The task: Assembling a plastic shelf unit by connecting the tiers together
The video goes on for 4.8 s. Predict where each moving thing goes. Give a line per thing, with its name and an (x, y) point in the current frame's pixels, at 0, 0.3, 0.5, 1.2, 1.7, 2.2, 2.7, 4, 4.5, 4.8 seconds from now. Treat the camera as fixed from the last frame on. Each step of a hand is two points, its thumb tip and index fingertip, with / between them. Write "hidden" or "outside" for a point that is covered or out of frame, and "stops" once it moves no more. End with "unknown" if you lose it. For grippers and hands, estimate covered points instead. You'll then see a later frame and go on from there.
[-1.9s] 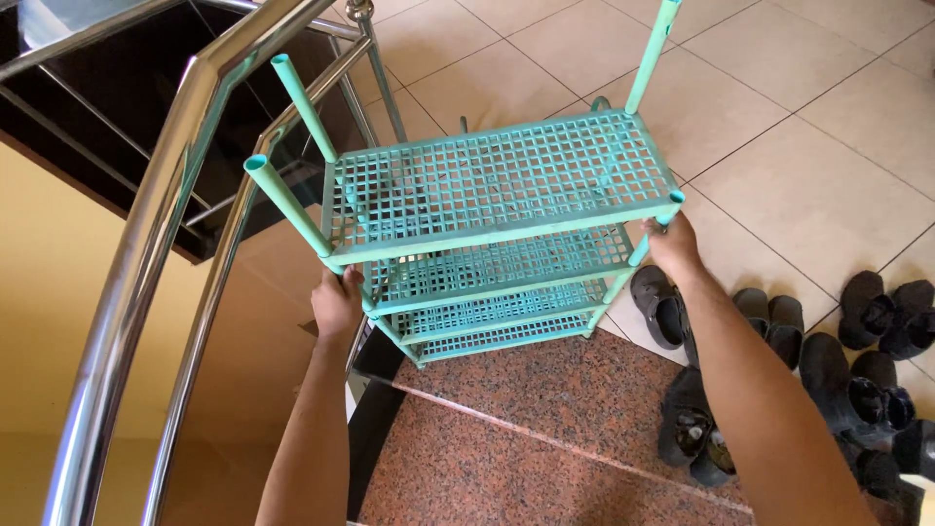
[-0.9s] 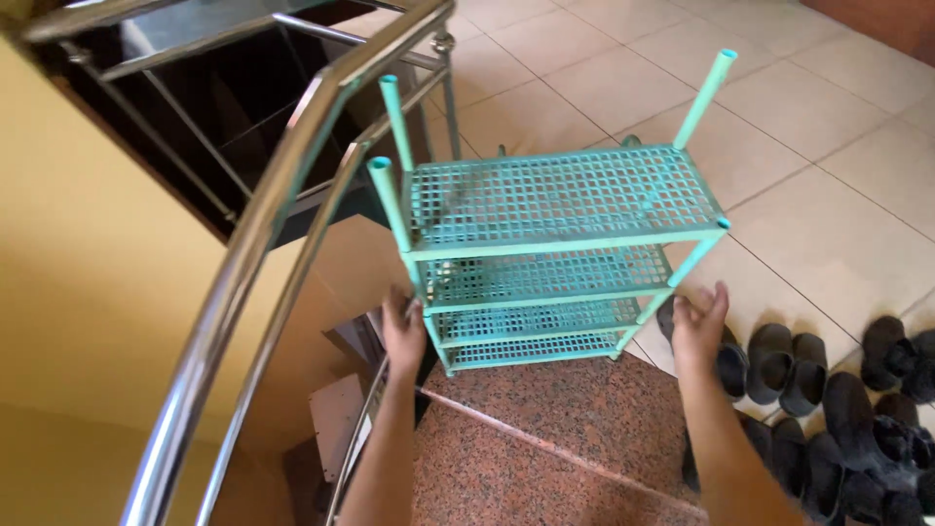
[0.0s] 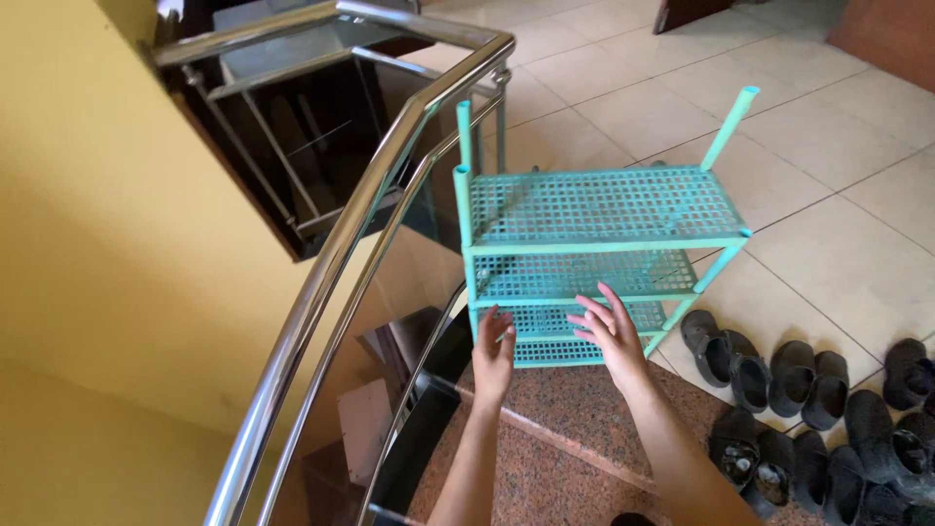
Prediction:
left hand: (511, 331)/(496, 306) (560, 331)/(548, 305) (595, 332)/(583, 302) (725, 279)/(701, 262) (758, 277)/(748, 247) (729, 231)/(718, 205) (691, 210)/(687, 184) (848, 123)/(848, 103) (849, 89)/(844, 72) (813, 74)/(813, 61)
right hand: (589, 313)/(603, 285) (648, 322)/(659, 292) (686, 322)/(694, 294) (845, 296)/(821, 278) (863, 276)/(845, 258) (829, 239)/(819, 222) (807, 220)/(807, 205) (893, 145)/(893, 135) (903, 96)/(906, 87) (860, 71)/(859, 61)

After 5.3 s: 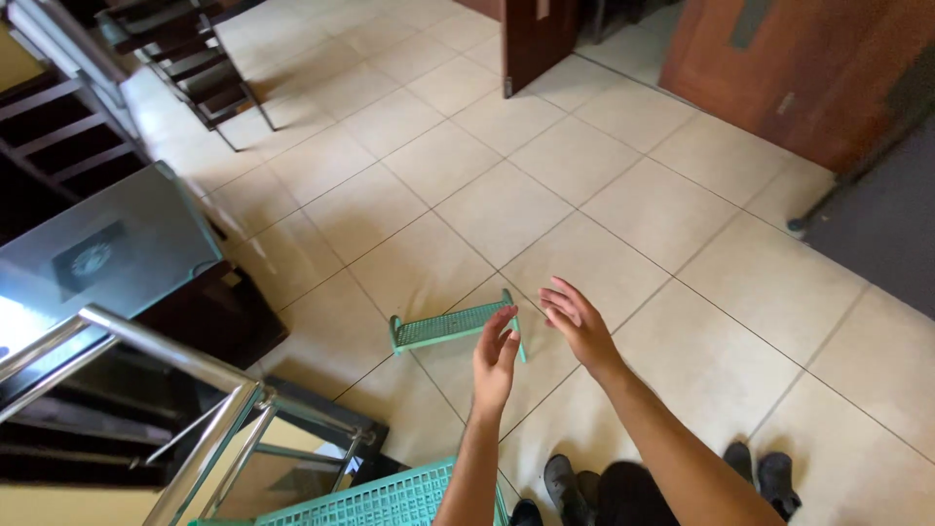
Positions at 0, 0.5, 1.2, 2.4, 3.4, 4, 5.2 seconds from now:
green shelf tier with arched handles: (453, 324) (453, 324) (453, 324) (453, 324) (453, 324) (453, 324) (466, 297)
left hand: (518, 334)/(510, 310) (522, 288)/(508, 265) (564, 186)/(543, 170) (470, 159)/(452, 148) (476, 229)/(464, 232) (476, 297)/(469, 296) (487, 287)/(478, 289)
right hand: (549, 309)/(553, 279) (550, 253)/(547, 230) (594, 172)/(578, 162) (477, 147)/(461, 147) (492, 229)/(488, 236) (495, 295)/(495, 297) (481, 289)/(486, 292)

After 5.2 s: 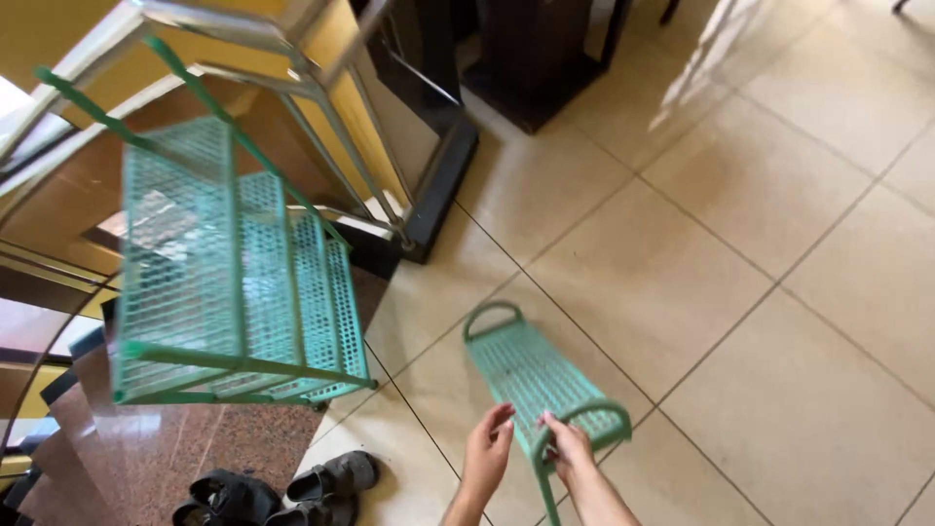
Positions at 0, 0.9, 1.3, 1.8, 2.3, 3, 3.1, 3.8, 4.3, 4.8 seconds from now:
green shelf tier with arched handles: (538, 383) (436, 367) (167, 288) outside outside outside outside (0, 250) (77, 219) (128, 206)
left hand: (510, 423)/(511, 405) outside outside unknown
right hand: (543, 410)/(539, 419) (465, 471)/(449, 466) outside unknown

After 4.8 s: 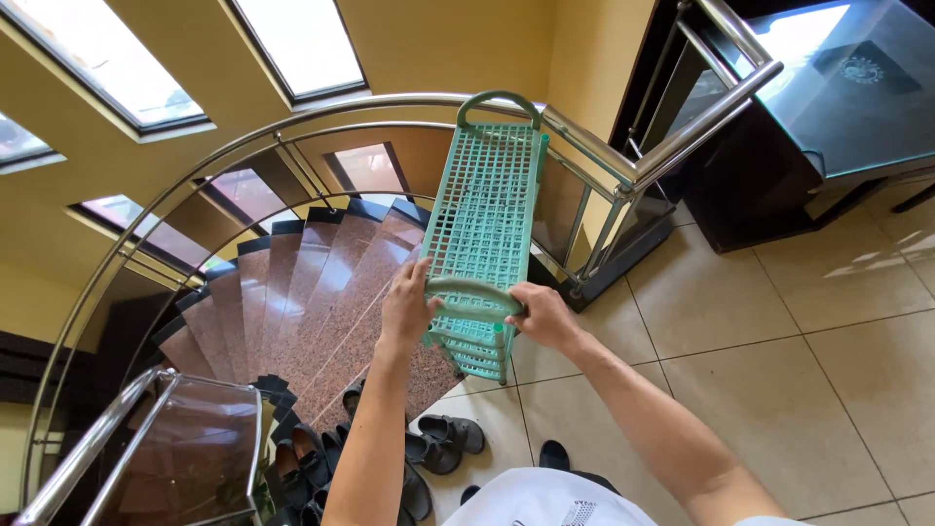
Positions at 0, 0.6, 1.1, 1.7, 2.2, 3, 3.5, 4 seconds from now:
left hand: (437, 304)/(430, 259) (425, 289)/(427, 271) (425, 293)/(426, 277) (421, 293)/(421, 281) (419, 296)/(421, 283) (423, 300)/(424, 295) (428, 307)/(434, 293) (428, 308)/(434, 296)

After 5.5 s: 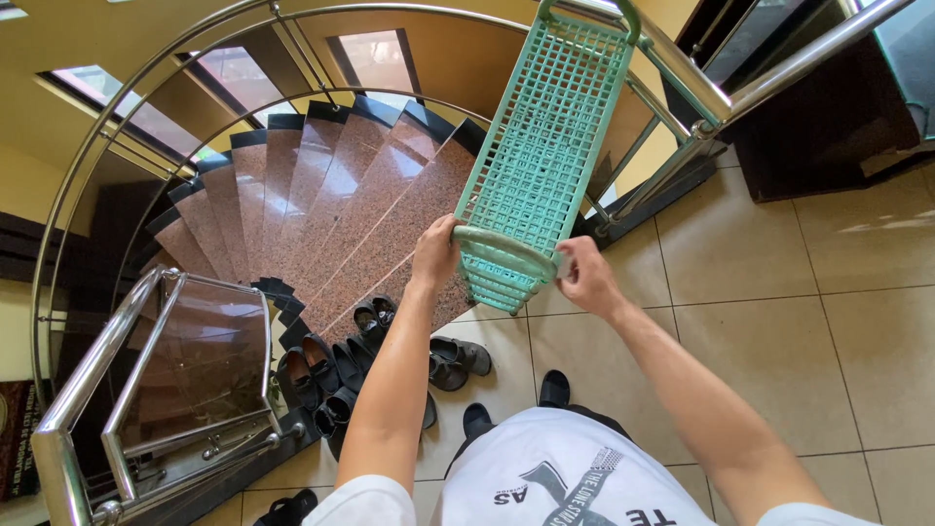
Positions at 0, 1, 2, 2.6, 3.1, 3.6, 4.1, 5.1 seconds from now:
left hand: (454, 242)/(465, 229) (455, 242)/(465, 231) (460, 236)/(467, 223) (459, 232)/(468, 221) (460, 235)/(466, 224) (462, 232)/(469, 221) (489, 245)/(488, 202) (710, 310)/(714, 272)
right hand: (555, 281)/(555, 248) (538, 285)/(544, 279) (538, 267)/(540, 249) (536, 269)/(538, 248) (535, 268)/(538, 247) (538, 265)/(540, 247) (570, 284)/(586, 248) (782, 350)/(817, 314)

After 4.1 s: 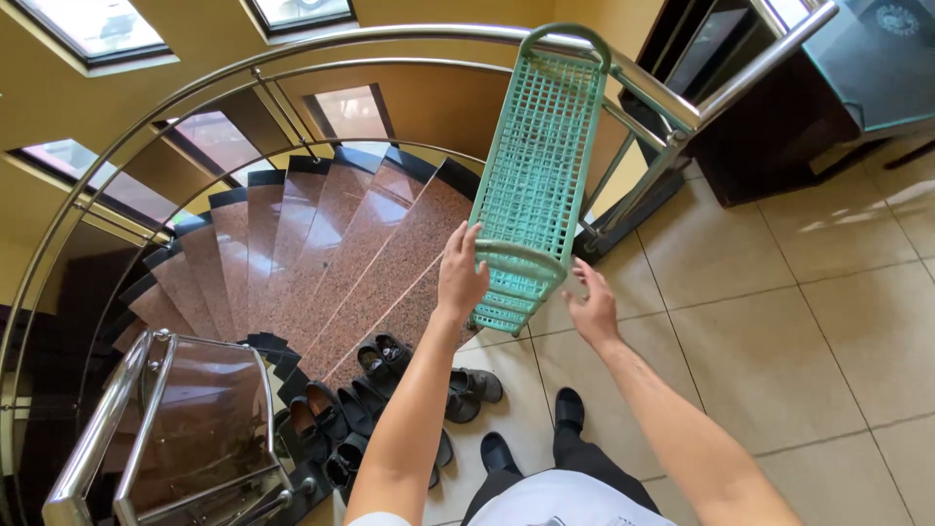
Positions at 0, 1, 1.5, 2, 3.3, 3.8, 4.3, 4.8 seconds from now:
left hand: (483, 266)/(478, 224) (700, 301)/(697, 263) outside outside outside outside outside outside
right hand: (564, 295)/(575, 258) (772, 330)/(796, 292) outside outside outside outside outside outside

